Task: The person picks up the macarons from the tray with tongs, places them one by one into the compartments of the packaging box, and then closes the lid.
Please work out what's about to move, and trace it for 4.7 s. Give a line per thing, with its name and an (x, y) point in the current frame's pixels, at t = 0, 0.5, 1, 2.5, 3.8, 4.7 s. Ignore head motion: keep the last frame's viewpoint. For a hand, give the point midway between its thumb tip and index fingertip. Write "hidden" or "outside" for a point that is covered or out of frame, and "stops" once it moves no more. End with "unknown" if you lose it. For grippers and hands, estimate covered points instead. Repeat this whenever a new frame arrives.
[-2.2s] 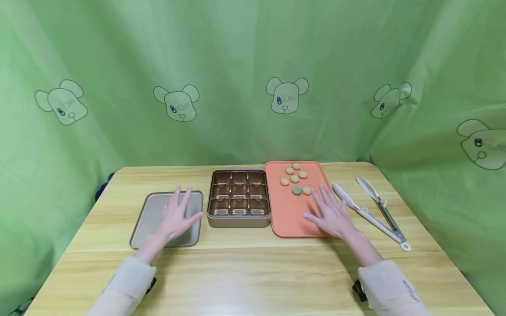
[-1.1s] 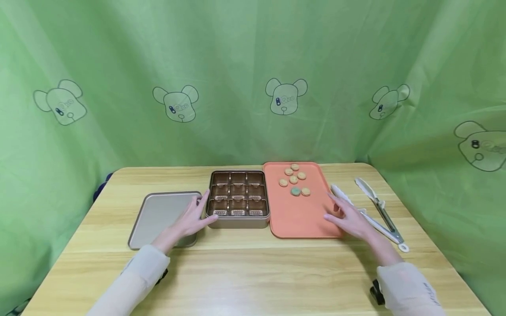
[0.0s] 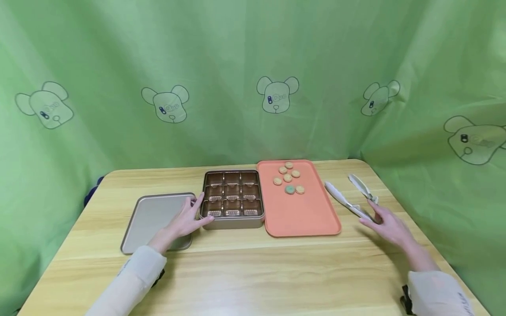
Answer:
white and metal tongs: (368, 211) (368, 211) (367, 210) (368, 209) (349, 204) (336, 206)
right hand: (375, 208) (385, 213) (386, 216) (382, 210) (370, 207) (358, 209)

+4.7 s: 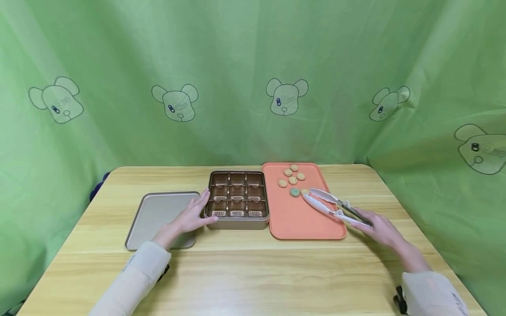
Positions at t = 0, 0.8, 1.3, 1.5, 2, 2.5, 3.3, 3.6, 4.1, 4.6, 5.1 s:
white and metal tongs: (342, 211) (342, 210) (342, 210) (339, 208) (327, 207) (318, 209) (305, 213) (303, 214) (303, 212) (310, 207) (320, 202)
tan macaron: (304, 192) (304, 192) (304, 190) (302, 189) (287, 189) (275, 192) (261, 201) (258, 204) (254, 213) stops
right hand: (364, 214) (363, 214) (365, 213) (363, 213) (350, 212) (340, 213) (329, 217) (327, 218) (326, 217) (332, 211) (341, 206)

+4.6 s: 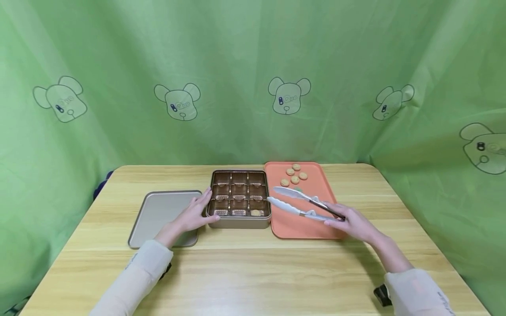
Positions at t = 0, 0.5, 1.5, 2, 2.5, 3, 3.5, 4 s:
white and metal tongs: (312, 206) (322, 201) (315, 197) (315, 196) (317, 196) (305, 200) (293, 208) (287, 209)
tan macaron: (285, 183) (285, 183) (285, 182) (282, 182) (279, 179) (262, 186) (249, 197) (237, 212)
right hand: (335, 211) (344, 206) (335, 200) (335, 200) (338, 202) (327, 205) (316, 211) (309, 213)

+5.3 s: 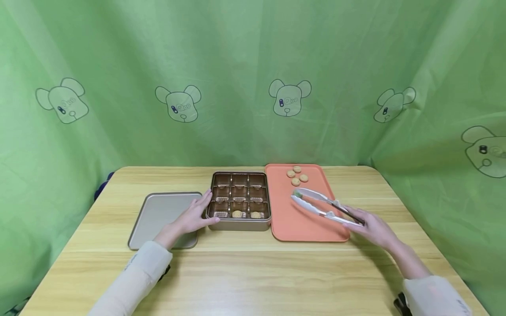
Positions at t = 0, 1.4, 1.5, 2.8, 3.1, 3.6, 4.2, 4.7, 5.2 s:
white and metal tongs: (332, 209) (332, 210) (332, 209) (289, 211) (278, 210) (267, 213) (265, 212) (293, 196) (320, 196)
green macaron: (297, 194) (296, 195) (295, 193) (245, 201) (233, 202) (224, 206) (220, 214) stops
right hand: (354, 214) (355, 215) (355, 215) (312, 215) (301, 214) (290, 215) (288, 214) (316, 201) (341, 200)

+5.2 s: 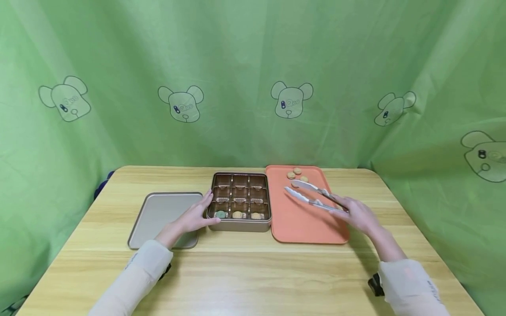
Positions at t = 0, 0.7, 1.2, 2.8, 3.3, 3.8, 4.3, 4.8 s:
white and metal tongs: (320, 197) (328, 200) (324, 197) (302, 202) (301, 203) (311, 198) (327, 197) (332, 198)
tan macaron: (296, 183) (296, 183) (293, 182) (264, 188) (258, 200) stops
right hand: (341, 202) (348, 205) (342, 201) (325, 207) (323, 208) (333, 203) (347, 203) (349, 203)

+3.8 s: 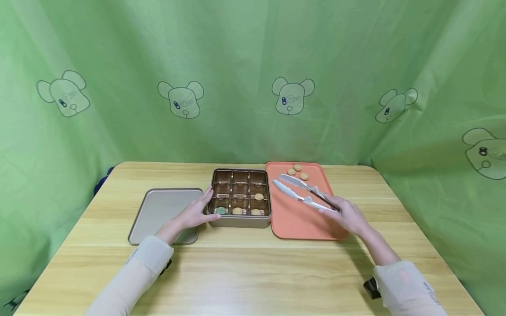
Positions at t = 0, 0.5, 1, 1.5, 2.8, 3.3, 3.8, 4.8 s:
white and metal tongs: (311, 195) (328, 194) (332, 195) (328, 192) (321, 194) (311, 195) (296, 198) (291, 195)
tan macaron: (304, 176) (304, 176) (304, 176) (303, 176) (287, 175) (273, 175) (256, 181) (239, 195)
right hand: (333, 201) (347, 200) (349, 200) (346, 198) (342, 201) (332, 201) (317, 202) (312, 199)

